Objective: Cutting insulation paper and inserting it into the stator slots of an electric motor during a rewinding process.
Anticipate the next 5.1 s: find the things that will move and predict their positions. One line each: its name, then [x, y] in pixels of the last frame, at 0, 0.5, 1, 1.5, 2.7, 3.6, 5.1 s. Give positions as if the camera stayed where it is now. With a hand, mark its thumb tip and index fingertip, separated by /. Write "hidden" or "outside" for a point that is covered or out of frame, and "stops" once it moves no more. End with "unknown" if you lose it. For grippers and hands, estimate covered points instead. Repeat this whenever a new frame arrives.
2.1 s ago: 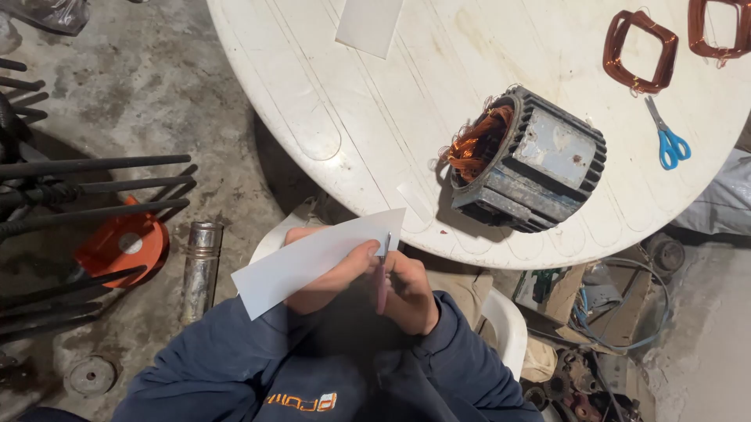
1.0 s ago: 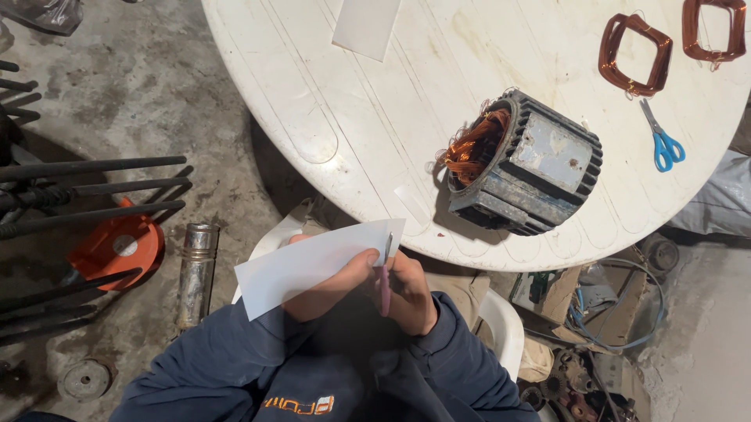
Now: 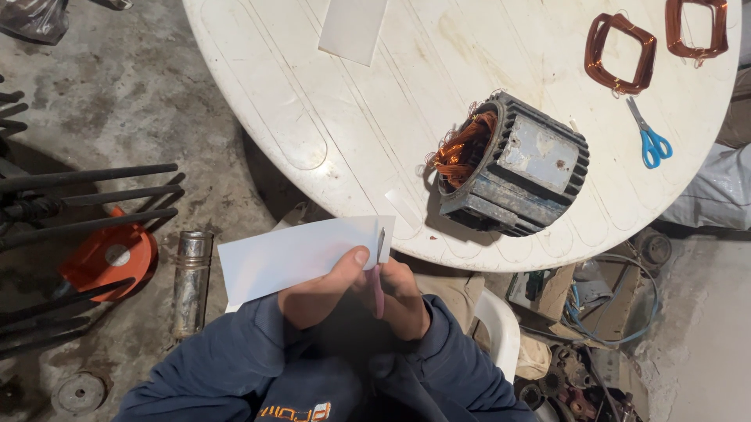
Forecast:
short white insulation paper sheet: [300, 258] [303, 258] [306, 261] [303, 258] [288, 254] [284, 249] [291, 250]
pink-handled scissors: [377, 275] [375, 273] [379, 270] [373, 264] [388, 247] [348, 283] [356, 278]
left hand: [361, 252]/[373, 274] [363, 252]/[374, 262] [366, 256]/[373, 260] [363, 249]/[376, 266] [351, 262]/[352, 246] [336, 244]/[350, 252] [342, 242]/[354, 247]
right hand: [363, 287]/[353, 279] [361, 290]/[353, 277] [365, 282]/[352, 262] [365, 282]/[363, 278] [366, 270]/[357, 247] [338, 306]/[341, 288] [346, 298]/[336, 264]

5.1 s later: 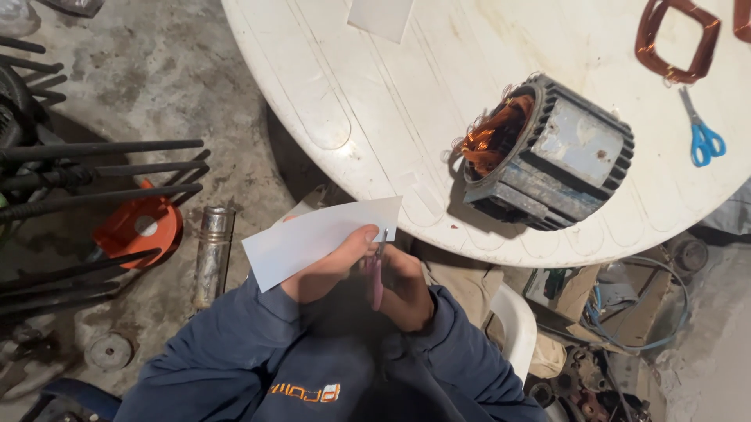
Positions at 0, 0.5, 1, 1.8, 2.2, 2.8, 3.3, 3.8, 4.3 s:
short white insulation paper sheet: [317, 238] [326, 243] [323, 248] [331, 254] [335, 257] [334, 252] [338, 252] [342, 250] [344, 243]
pink-handled scissors: [378, 270] [383, 270] [382, 276] [387, 274] [392, 272] [391, 266] [395, 265] [394, 263] [394, 255]
left hand: [367, 233]/[378, 238] [371, 239]/[377, 240] [373, 248]/[383, 253] [378, 255]/[388, 254] [382, 256]/[399, 254] [386, 253]/[401, 264] [393, 254]/[407, 255] [393, 253]/[412, 259] [396, 244]/[420, 263]
right hand: [368, 288]/[358, 254] [373, 286]/[370, 274] [373, 292]/[370, 279] [377, 293]/[374, 280] [377, 289]/[368, 260] [381, 285]/[375, 266] [383, 279]/[370, 246] [381, 276]/[370, 250] [379, 276]/[379, 274]

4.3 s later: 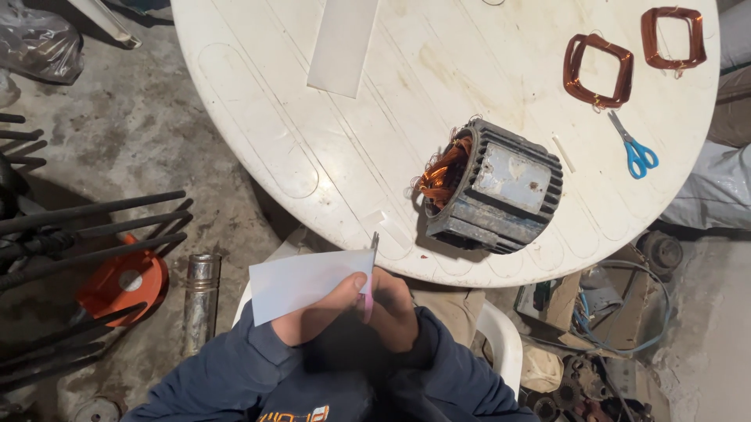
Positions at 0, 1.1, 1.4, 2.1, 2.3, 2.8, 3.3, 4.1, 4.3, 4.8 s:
short white insulation paper sheet: [310, 282] [311, 248] [295, 219] [251, 93] stops
pink-handled scissors: [370, 281] [373, 264] [369, 256] [570, 243] [579, 220] [555, 222] [546, 226] [552, 212] [577, 232] [577, 232]
narrow insulation paper strip: [371, 219] [371, 219] [371, 219] [371, 219] [371, 219] [390, 211] [400, 177] [473, 318] [488, 358] [491, 383]
left hand: [358, 280]/[386, 294] [356, 255]/[372, 262] [345, 230]/[344, 238] [244, 122]/[205, 137] [323, 194]/[305, 188] [379, 214]/[375, 205] [385, 180]/[384, 168] [442, 330]/[454, 319] [465, 364]/[476, 353] [469, 388]/[483, 379]
right hand: [357, 304]/[357, 302] [367, 289]/[356, 282] [366, 282]/[348, 291] [566, 252]/[582, 249] [581, 228]/[595, 223] [561, 229]/[575, 221] [550, 237]/[570, 234] [572, 242]/[570, 231] [507, 372]/[515, 353] [483, 388]/[502, 379]

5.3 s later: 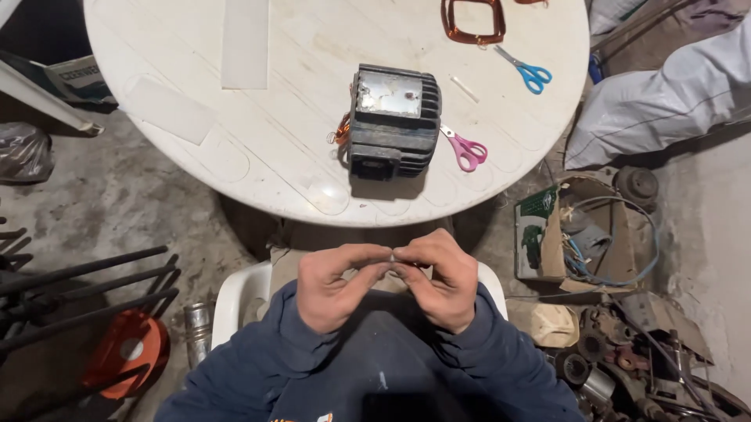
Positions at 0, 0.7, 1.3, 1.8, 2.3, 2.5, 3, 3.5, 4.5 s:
narrow insulation paper strip: [392, 258] [389, 259] [391, 270] [376, 252] [383, 258] hidden hidden hidden hidden
left hand: [379, 267]/[384, 251] [372, 263]/[380, 256] [364, 266]/[373, 261] [352, 253]/[349, 243] [380, 263]/[375, 255] [373, 262]/[363, 252] [373, 258]/[372, 243] [376, 251]/[373, 240] [373, 242]/[367, 237]
right hand: [396, 265]/[401, 251] [398, 264]/[399, 256] [394, 271]/[414, 266] [413, 291]/[446, 272] [392, 263]/[392, 254] [402, 254]/[398, 247] [390, 258]/[391, 241] [387, 250]/[389, 240] [389, 242]/[397, 236]

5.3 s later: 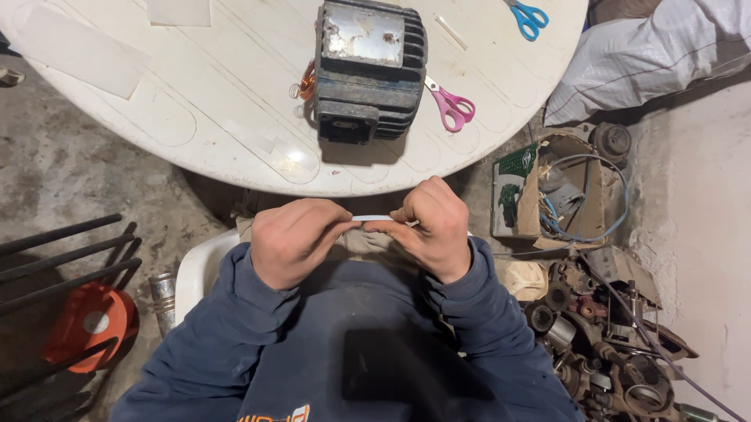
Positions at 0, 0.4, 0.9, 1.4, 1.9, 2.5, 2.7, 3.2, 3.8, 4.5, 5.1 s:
narrow insulation paper strip: [371, 218] [370, 209] [361, 215] [359, 219] [419, 136] [462, 75] [470, 69] [488, 55] stops
left hand: [352, 221]/[342, 215] [349, 217]/[340, 206] [345, 226]/[353, 209] [336, 224]/[349, 214] [321, 188]/[321, 176] [270, 53]/[266, 40] [287, 62]/[283, 42] [280, 52]/[270, 36] [158, 108]/[161, 95] [205, 136]/[202, 119] [183, 80]/[201, 80]
right hand: [369, 229]/[406, 219] [377, 224]/[401, 204] [378, 224]/[372, 208] [370, 222]/[365, 206] [416, 181]/[419, 168] [460, 94]/[464, 86] [452, 99]/[454, 97] [413, 68]/[424, 55] [424, 62]/[427, 50] [426, 43]/[435, 46] [424, 48]/[432, 44]

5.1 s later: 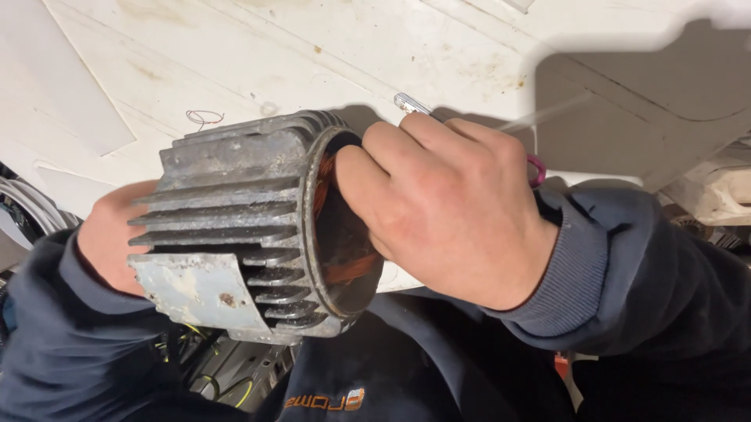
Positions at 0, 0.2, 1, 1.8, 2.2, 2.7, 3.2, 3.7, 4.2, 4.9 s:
left hand: [169, 253]/[195, 224] [172, 206]/[206, 190] [210, 235]/[239, 211] [219, 233]/[244, 215] [235, 239]/[262, 228] [251, 250]/[247, 244] [258, 256]/[240, 244] [255, 263]/[240, 253] [263, 262]/[250, 254] [252, 254]/[252, 246]
right hand: [374, 181]/[380, 182] [374, 181]/[381, 177] [479, 154]/[427, 160] [428, 194]/[425, 188] [444, 243]/[453, 242] [434, 251]/[436, 245] [440, 241]/[453, 245] [436, 241]/[439, 229] [445, 239]/[464, 237] [445, 249]/[434, 235]

